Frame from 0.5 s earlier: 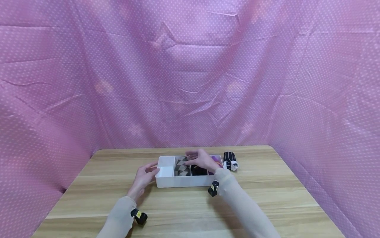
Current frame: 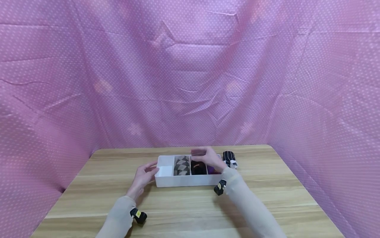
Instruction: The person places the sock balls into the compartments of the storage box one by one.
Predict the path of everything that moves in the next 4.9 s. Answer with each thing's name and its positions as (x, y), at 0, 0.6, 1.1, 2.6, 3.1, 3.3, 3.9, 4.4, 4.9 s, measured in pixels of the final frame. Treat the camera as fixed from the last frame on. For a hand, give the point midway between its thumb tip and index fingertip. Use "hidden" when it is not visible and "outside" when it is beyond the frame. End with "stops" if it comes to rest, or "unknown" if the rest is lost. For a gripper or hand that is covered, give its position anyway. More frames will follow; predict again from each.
black and white striped sock ball: (230, 159) (230, 159) (230, 159) (230, 160) (231, 163) (230, 163) (229, 158) (227, 152) (224, 150)
right hand: (189, 154) (203, 150) (215, 149) (226, 156) (225, 160) (225, 160) (225, 154) (227, 148) (223, 146)

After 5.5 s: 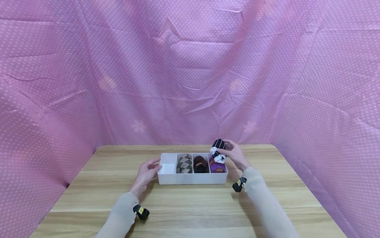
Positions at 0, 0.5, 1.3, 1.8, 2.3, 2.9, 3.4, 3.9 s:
black and white striped sock ball: (218, 151) (206, 152) (188, 153) (181, 152) (175, 156) (168, 158) (167, 160) (167, 163)
right hand: (217, 146) (205, 147) (187, 148) (179, 147) (174, 149) (167, 152) (166, 155) (167, 157)

